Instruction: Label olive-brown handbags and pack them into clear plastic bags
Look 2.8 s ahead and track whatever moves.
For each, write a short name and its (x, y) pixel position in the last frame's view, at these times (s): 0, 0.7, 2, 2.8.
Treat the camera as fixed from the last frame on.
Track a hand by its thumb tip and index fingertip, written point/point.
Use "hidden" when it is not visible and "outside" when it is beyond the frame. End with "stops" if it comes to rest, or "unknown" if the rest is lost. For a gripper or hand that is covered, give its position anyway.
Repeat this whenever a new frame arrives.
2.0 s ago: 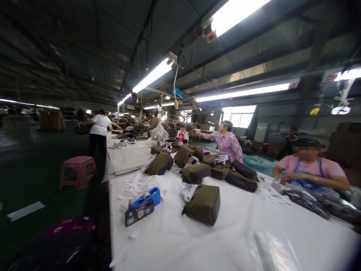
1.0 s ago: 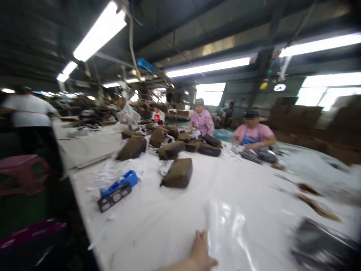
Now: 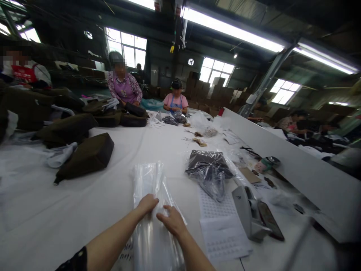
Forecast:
stack of clear plastic bags: (155, 218) (168, 214) (174, 215) (167, 211)
single clear plastic bag: hidden hidden (106, 227) (103, 203)
right hand: (161, 216)/(163, 207) (194, 198)/(194, 188) (169, 217)/(180, 197) (189, 198)/(188, 199)

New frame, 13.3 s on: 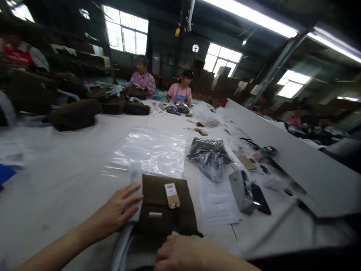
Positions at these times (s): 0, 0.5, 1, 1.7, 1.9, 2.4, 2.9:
olive-brown handbag with wrapped handles: (161, 205) (154, 207) (153, 217) (152, 208) (154, 203) (153, 195) (153, 195)
left hand: (133, 207)/(139, 197) (135, 202)/(125, 185) (131, 224)/(127, 202) (154, 201)/(154, 185) (143, 198)/(149, 183) (127, 175)/(138, 166) (136, 168)/(138, 167)
right hand: outside (170, 209)/(182, 186) (174, 215)/(185, 195) (156, 204)/(158, 184) (157, 206)/(159, 184) (167, 177)/(166, 170) (171, 168)/(170, 164)

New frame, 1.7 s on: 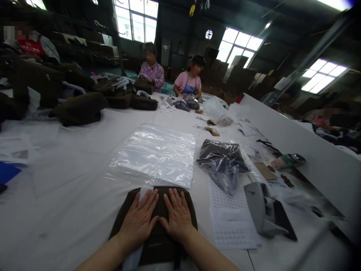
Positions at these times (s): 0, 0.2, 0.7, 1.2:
olive-brown handbag with wrapped handles: (156, 224) (159, 222) (158, 211) (158, 211)
left hand: (158, 217)/(159, 197) (146, 218)/(153, 200) (130, 180)/(143, 170) (140, 173)/(143, 171)
right hand: (161, 220)/(164, 196) (162, 225)/(165, 199) (174, 184)/(173, 176) (178, 175)/(178, 169)

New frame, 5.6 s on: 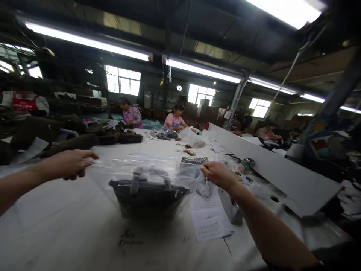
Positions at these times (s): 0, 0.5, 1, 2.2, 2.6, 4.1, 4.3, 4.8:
olive-brown handbag with wrapped handles: (149, 197) (141, 218) (147, 221) (140, 212) (138, 208) (147, 207) stops
single clear plastic bag: (149, 188) (142, 205) (148, 208) (139, 237) (138, 226) (144, 223) stops
small white label sticker: hidden hidden hidden hidden hidden (228, 225) (228, 224) (222, 206)
left hand: (94, 166)/(96, 163) (91, 161)/(91, 161) (91, 183)/(99, 172) (92, 255)/(104, 251) (180, 200)/(180, 201) (205, 217)/(198, 219) (204, 217)/(199, 219) (202, 218)/(199, 218)
right hand: (202, 169)/(207, 177) (200, 164)/(202, 163) (190, 185)/(188, 177) (182, 228)/(177, 228) (223, 230)/(220, 224) (228, 228)/(228, 224) (229, 228)/(227, 224) (224, 209)/(220, 207)

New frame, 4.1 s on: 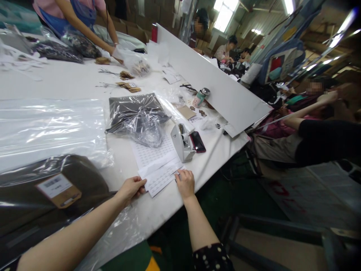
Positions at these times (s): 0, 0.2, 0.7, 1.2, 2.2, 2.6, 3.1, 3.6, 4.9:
olive-brown handbag with wrapped handles: (48, 203) (48, 203) (48, 203) (48, 203) (48, 203) (48, 203) (45, 205) (40, 208) outside
single clear plastic bag: (59, 215) (59, 215) (59, 215) (59, 215) (59, 215) (59, 215) (53, 205) (45, 192) outside
small white label sticker: (177, 173) (176, 172) (168, 173) outside outside outside hidden hidden hidden
left hand: (151, 179)/(143, 184) (150, 179)/(143, 184) (145, 185)/(143, 183) outside outside outside unknown
right hand: (177, 175)/(177, 171) (178, 175)/(176, 172) (169, 176)/(165, 172) outside outside outside unknown

